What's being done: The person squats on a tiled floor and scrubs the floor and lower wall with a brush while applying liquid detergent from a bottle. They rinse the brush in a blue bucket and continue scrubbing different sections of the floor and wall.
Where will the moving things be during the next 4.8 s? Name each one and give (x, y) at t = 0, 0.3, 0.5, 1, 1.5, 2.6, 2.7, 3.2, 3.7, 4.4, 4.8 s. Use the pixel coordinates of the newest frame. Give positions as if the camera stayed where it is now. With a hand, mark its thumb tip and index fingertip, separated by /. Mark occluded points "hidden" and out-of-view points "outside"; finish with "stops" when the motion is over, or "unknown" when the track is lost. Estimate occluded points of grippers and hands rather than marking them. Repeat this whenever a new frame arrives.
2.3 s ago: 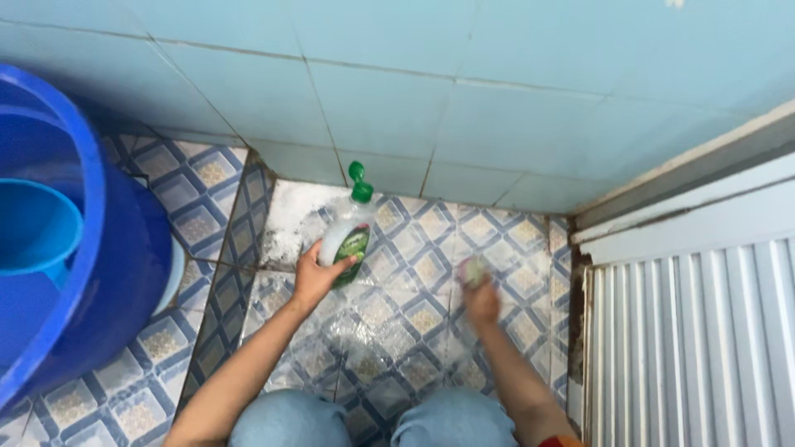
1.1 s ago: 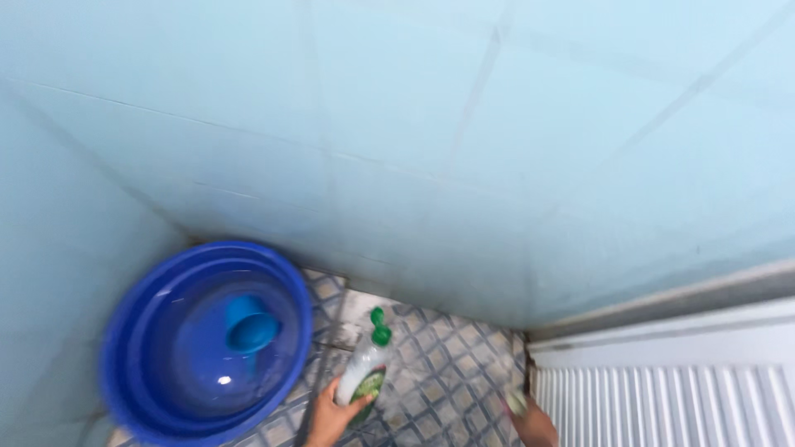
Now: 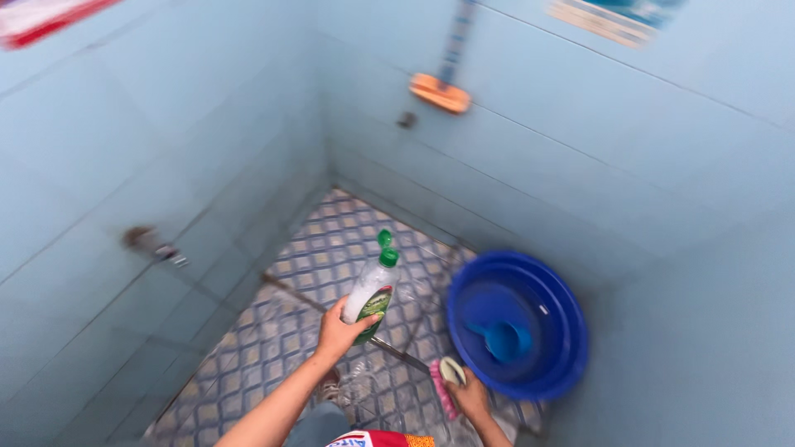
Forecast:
green-capped detergent bottle: (371, 296) (259, 288) (169, 272) outside outside outside outside outside outside outside outside
pink-bristled scrub brush: (447, 382) (395, 312) (359, 276) (267, 248) (211, 239) (159, 227) (161, 230) (58, 114) (3, 251) outside outside
left hand: (375, 319)/(363, 300) (272, 305)/(245, 293) (186, 298)/(155, 296) (9, 319)/outside outside outside outside outside outside outside outside
right hand: (442, 379)/(454, 366) (385, 304)/(398, 291) (350, 273)/(362, 263) (257, 242)/(265, 237) (203, 233)/(207, 230) (154, 226)/(157, 216) (156, 228)/(159, 219) (74, 140)/(64, 104) (27, 253)/outside outside outside

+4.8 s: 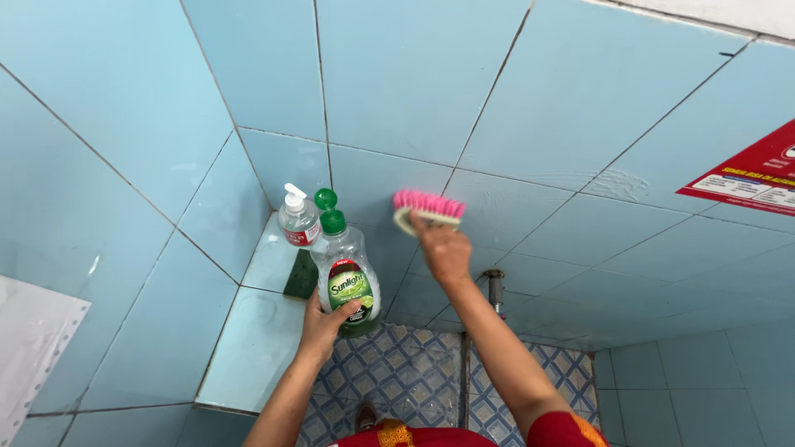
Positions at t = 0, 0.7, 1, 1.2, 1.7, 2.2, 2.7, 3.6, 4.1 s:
green-capped detergent bottle: (347, 277) (337, 273) (334, 273) (331, 268) (333, 263) (337, 258) (369, 243) (377, 235) (381, 237)
pink-bristled scrub brush: (427, 211) (443, 157) (439, 162) (437, 161) (403, 185) (437, 179) (503, 150) (533, 99) (524, 129)
left hand: (359, 304)/(349, 279) (348, 295)/(340, 275) (346, 295)/(337, 273) (345, 293)/(336, 273) (344, 288)/(336, 268) (349, 285)/(339, 264) (379, 270)/(372, 249) (387, 263)/(382, 245) (391, 262)/(385, 242)
right hand: (452, 224)/(448, 214) (430, 186)/(433, 161) (425, 184)/(424, 155) (430, 190)/(436, 164) (402, 201)/(400, 182) (431, 193)/(426, 185) (491, 168)/(513, 153) (513, 125)/(559, 98) (509, 144)/(545, 122)

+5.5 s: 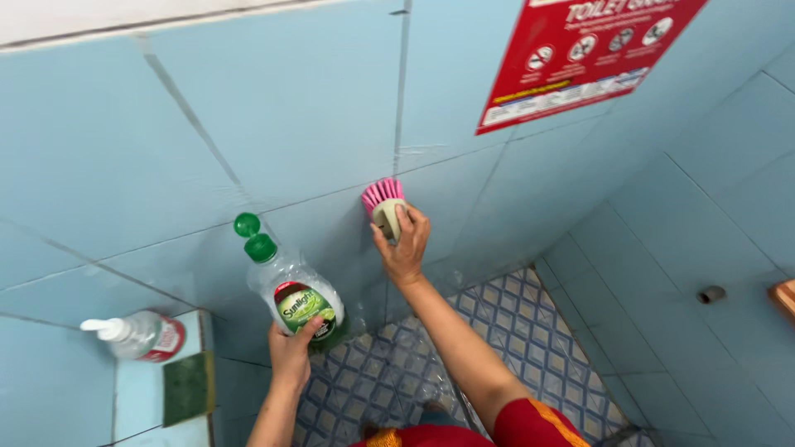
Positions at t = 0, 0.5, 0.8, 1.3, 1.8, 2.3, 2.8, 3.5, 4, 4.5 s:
green-capped detergent bottle: (296, 296) (329, 287) (327, 293) (267, 361) (248, 382) (217, 405) (234, 412) outside outside outside
pink-bristled scrub brush: (386, 207) (450, 198) (380, 195) (330, 235) (283, 249) (339, 220) (374, 314) outside outside outside
left hand: (321, 322)/(308, 304) (353, 310)/(338, 295) (355, 312)/(336, 298) (301, 368)/(278, 360) (280, 392)/(255, 382) (249, 417)/(230, 404) (262, 431)/(243, 414) outside outside outside
right hand: (389, 224)/(417, 206) (453, 202)/(495, 189) (390, 222)/(398, 208) (339, 253)/(327, 250) (291, 274)/(274, 273) (342, 248)/(335, 250) (381, 328)/(373, 322) outside outside outside

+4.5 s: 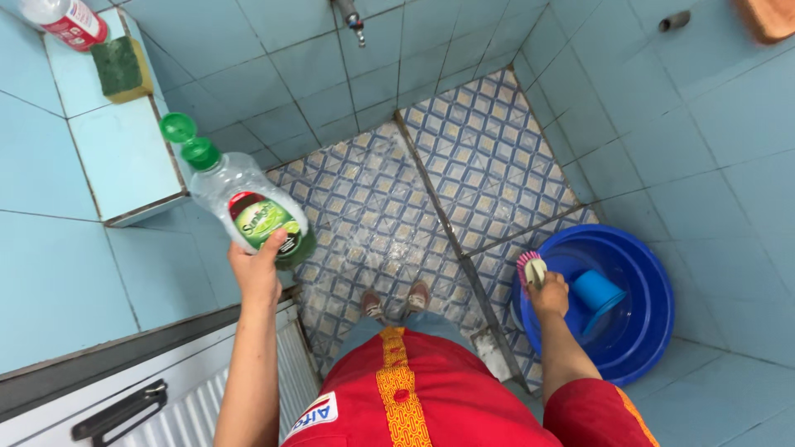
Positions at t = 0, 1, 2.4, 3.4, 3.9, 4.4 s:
green-capped detergent bottle: (251, 211) (379, 132) (498, 109) (499, 136) (501, 111) (496, 105)
pink-bristled scrub brush: (533, 271) (549, 277) (517, 168) (520, 180) (544, 191) (529, 173)
left hand: (282, 233)/(265, 219) (386, 158)/(379, 146) (489, 118)/(488, 104) (490, 140)/(491, 130) (498, 121)/(493, 115) (494, 113)/(491, 109)
right hand: (527, 284)/(542, 269) (549, 266)/(561, 272) (524, 165)/(528, 162) (514, 177)/(514, 178) (537, 185)/(543, 182) (523, 171)/(523, 171)

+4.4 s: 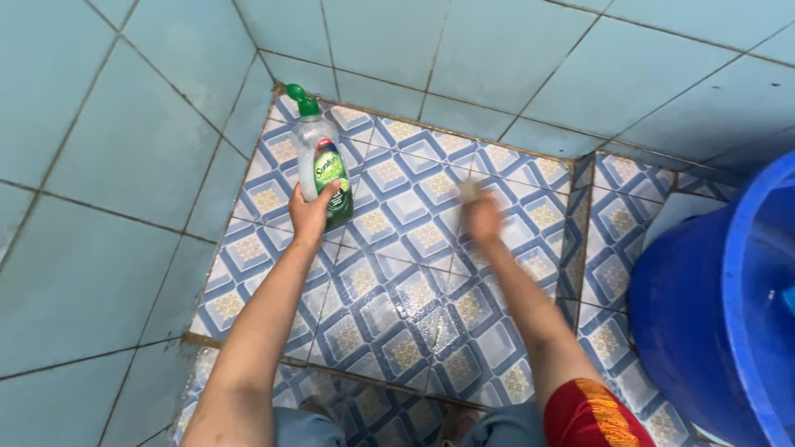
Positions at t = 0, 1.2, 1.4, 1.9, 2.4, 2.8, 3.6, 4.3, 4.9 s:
green-capped detergent bottle: (323, 166) (282, 165) (259, 158) (263, 165) (324, 161) (337, 164) (304, 174) (258, 194) (256, 185)
pink-bristled scrub brush: (470, 196) (423, 186) (394, 198) (454, 193) (462, 232) (381, 317) (386, 245) (383, 184) (348, 202)
left hand: (334, 183)/(322, 178) (295, 182)/(287, 178) (277, 176)/(270, 173) (284, 191)/(276, 183) (341, 185)/(333, 176) (351, 188)/(342, 179) (315, 196)/(306, 190) (271, 214)/(262, 209) (274, 201)/(264, 197)
right hand: (459, 202)/(457, 200) (407, 203)/(411, 198) (391, 207)/(389, 192) (450, 181)/(468, 176) (459, 235)/(473, 234) (414, 300)/(410, 300) (391, 252)/(391, 246) (383, 217)/(391, 197) (358, 218)/(355, 204)

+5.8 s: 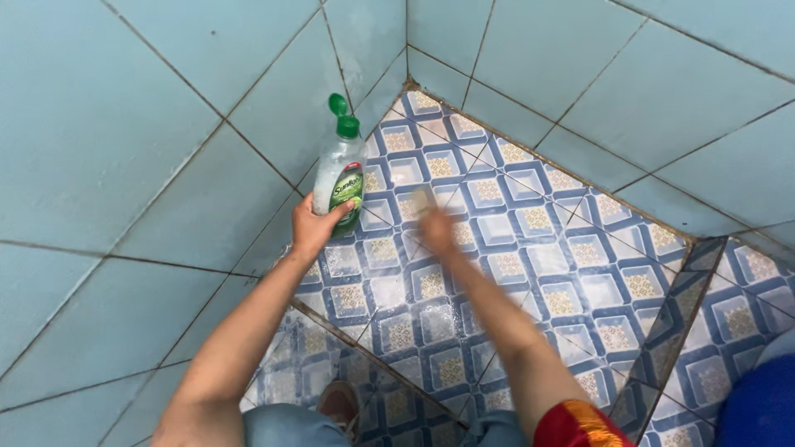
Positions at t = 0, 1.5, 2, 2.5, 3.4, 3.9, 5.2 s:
green-capped detergent bottle: (340, 180) (455, 225) (483, 234) (504, 242) (493, 246) (470, 226) (486, 240)
pink-bristled scrub brush: (424, 205) (571, 267) (555, 294) (569, 324) (506, 326) (459, 310) (539, 273)
left hand: (353, 204)/(338, 192) (451, 251)/(436, 231) (478, 259)/(465, 236) (497, 268)/(485, 245) (487, 268)/(477, 245) (467, 252)/(458, 234) (488, 309)/(463, 290)
right hand: (422, 223)/(421, 218) (562, 277)/(558, 278) (552, 306)/(545, 310) (566, 338)/(576, 330) (516, 343)/(500, 326) (481, 331)/(464, 306) outside

